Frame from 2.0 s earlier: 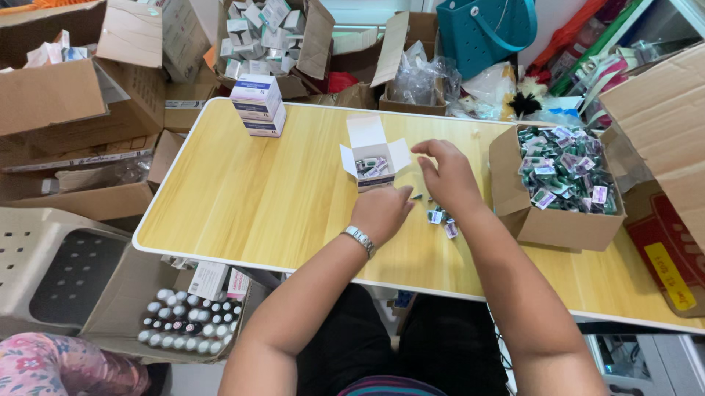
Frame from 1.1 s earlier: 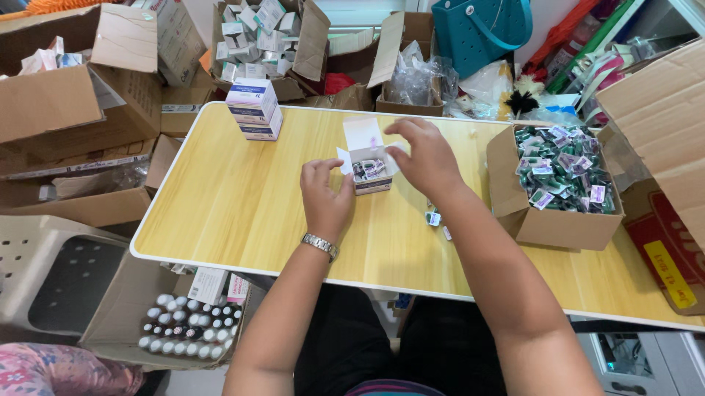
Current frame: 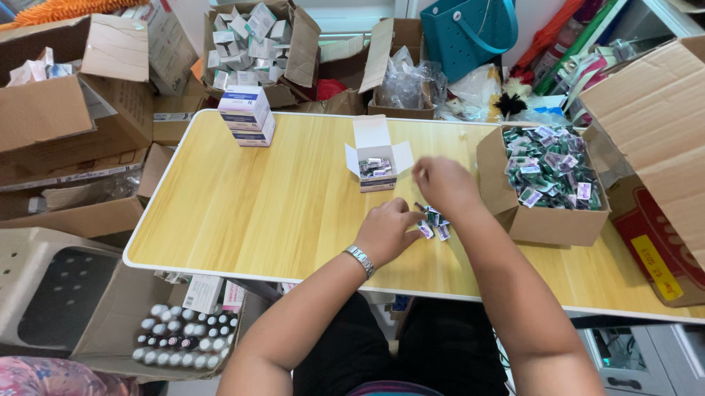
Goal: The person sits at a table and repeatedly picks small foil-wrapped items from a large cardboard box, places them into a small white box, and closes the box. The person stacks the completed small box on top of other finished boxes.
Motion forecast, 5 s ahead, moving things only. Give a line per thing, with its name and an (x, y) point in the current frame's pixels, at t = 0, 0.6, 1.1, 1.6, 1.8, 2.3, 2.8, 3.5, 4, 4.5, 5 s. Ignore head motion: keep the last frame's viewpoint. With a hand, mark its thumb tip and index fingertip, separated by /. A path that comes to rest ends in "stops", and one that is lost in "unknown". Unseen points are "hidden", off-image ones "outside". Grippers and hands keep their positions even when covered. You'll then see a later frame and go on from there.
green and purple foil packet: (424, 229) (403, 214) (371, 173) hidden hidden hidden hidden hidden hidden hidden hidden
green and purple foil packet: hidden hidden hidden hidden hidden hidden hidden hidden (421, 216) (414, 209) (429, 173)
left hand: (422, 235)/(421, 222) (396, 220)/(391, 210) (375, 178)/(373, 166) (414, 223)/(418, 210) (430, 216)/(428, 206) (421, 209)/(419, 206) (419, 208)/(419, 211) (409, 207)/(407, 203) (408, 212)/(406, 209) (384, 186)/(388, 180) (425, 243)/(420, 236)
right hand: (417, 173)/(418, 173) (399, 161)/(403, 149) (413, 221)/(412, 218) (424, 174)/(414, 170) (447, 203)/(431, 198) (452, 212)/(440, 203) (445, 214)/(438, 202) (427, 209)/(424, 204) (406, 171)/(410, 155) (420, 208)/(420, 207) (426, 174)/(427, 168)

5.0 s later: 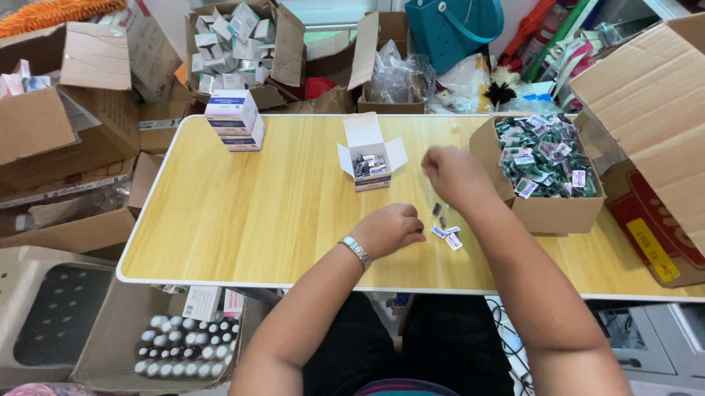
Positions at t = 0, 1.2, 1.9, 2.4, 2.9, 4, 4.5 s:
green and purple foil packet: hidden hidden hidden (402, 211) (383, 164) hidden hidden
left hand: (424, 238)/(419, 231) (335, 158)/(335, 163) (326, 159)/(333, 158) (330, 161)/(339, 161) (364, 174)/(334, 145) (349, 163)/(349, 152) (384, 184)/(340, 135)
right hand: (423, 169)/(424, 163) (404, 231)/(406, 229) (424, 218)/(420, 217) (390, 151)/(391, 137) (383, 172)/(390, 166) (458, 217)/(456, 205) (476, 247)/(469, 237)

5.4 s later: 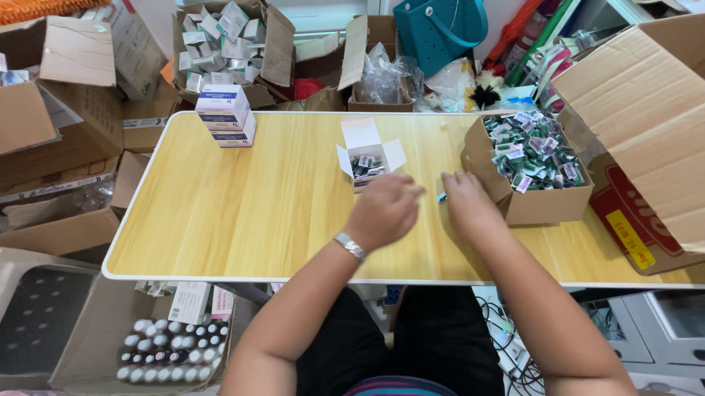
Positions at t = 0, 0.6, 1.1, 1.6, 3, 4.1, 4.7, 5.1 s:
left hand: (414, 205)/(418, 189) (418, 210)/(416, 212) (378, 167)/(379, 167) (356, 150)/(351, 151) (331, 166)/(328, 170) (507, 174)/(517, 162) (426, 156)/(424, 150) (365, 157)/(363, 151)
right hand: (457, 198)/(446, 173) (438, 201)/(432, 192) (414, 159)/(409, 146) (427, 193)/(424, 192) (412, 197)/(403, 192) (526, 199)/(532, 183) (523, 169)/(531, 167) (387, 165)/(389, 153)

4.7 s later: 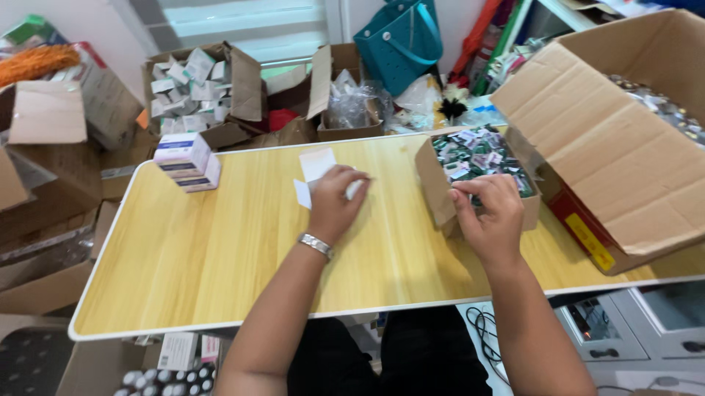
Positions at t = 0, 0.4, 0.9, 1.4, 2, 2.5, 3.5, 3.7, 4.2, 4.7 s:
left hand: (367, 184)/(364, 178) (308, 191)/(306, 186) (436, 183)/(436, 168) (434, 172)/(436, 165) (317, 191)/(315, 189) (303, 194)/(297, 169) (295, 200)/(288, 188) (301, 203)/(291, 192) (322, 208)/(313, 194) (424, 204)/(407, 193)
right hand: (453, 189)/(459, 187) (327, 198)/(328, 186) (463, 181)/(464, 175) (470, 157)/(474, 155) (380, 166)/(384, 166) (332, 187)/(331, 182) (384, 194)/(386, 177) (480, 180)/(481, 153) (473, 187)/(472, 174) (483, 164)/(484, 152)

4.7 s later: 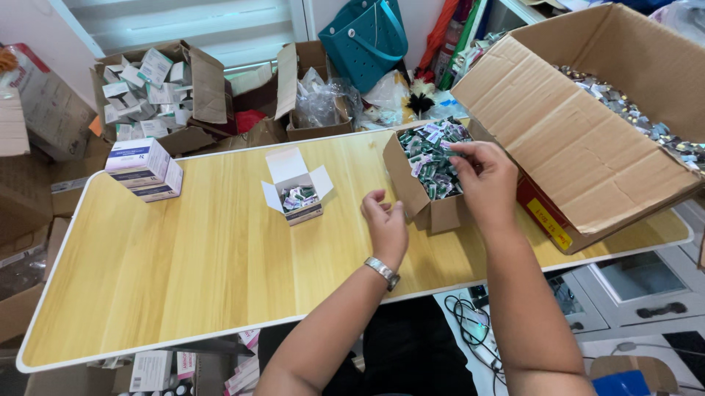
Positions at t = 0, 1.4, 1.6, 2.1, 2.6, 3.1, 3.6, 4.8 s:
green and purple foil packet: hidden (366, 228) (351, 246) (287, 194) hidden hidden hidden hidden
small bunch of foil packets: hidden hidden hidden hidden (280, 188) (277, 188) (271, 190) (266, 195)
left hand: (400, 202)/(383, 192) (367, 232)/(363, 230) (350, 250)/(343, 251) (291, 199)/(288, 196) (269, 164)/(285, 166) (273, 171)/(295, 162) (263, 184)/(273, 170) (264, 200)/(263, 174)
right hand: (454, 160)/(455, 149) (441, 291)/(438, 282) (368, 259)/(368, 251) (327, 187)/(327, 183) (283, 201)/(277, 181) (284, 191)/(279, 177) (300, 170)/(304, 166) (295, 184)/(299, 168)

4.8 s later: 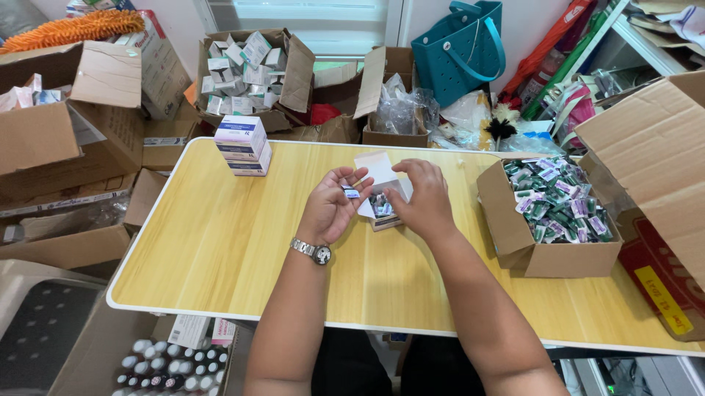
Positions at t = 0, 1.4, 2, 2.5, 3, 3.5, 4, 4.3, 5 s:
green and purple foil packet: hidden hidden hidden hidden hidden (514, 180) (390, 169) (387, 179) hidden
left hand: (347, 197)/(351, 171) (387, 191)/(390, 172) (391, 192)/(393, 174) (472, 215)/(470, 207) (531, 199)/(523, 173) (527, 189)/(519, 177) (386, 165)/(386, 164) (387, 177)/(385, 172) (375, 177)/(376, 164)
right hand: (386, 188)/(395, 172) (409, 175)/(412, 169) (411, 174)/(414, 168) (537, 232)/(560, 221) (542, 229)/(552, 224) (552, 221)/(562, 222) (412, 206)/(416, 202) (416, 194)/(418, 184) (403, 195)/(413, 167)

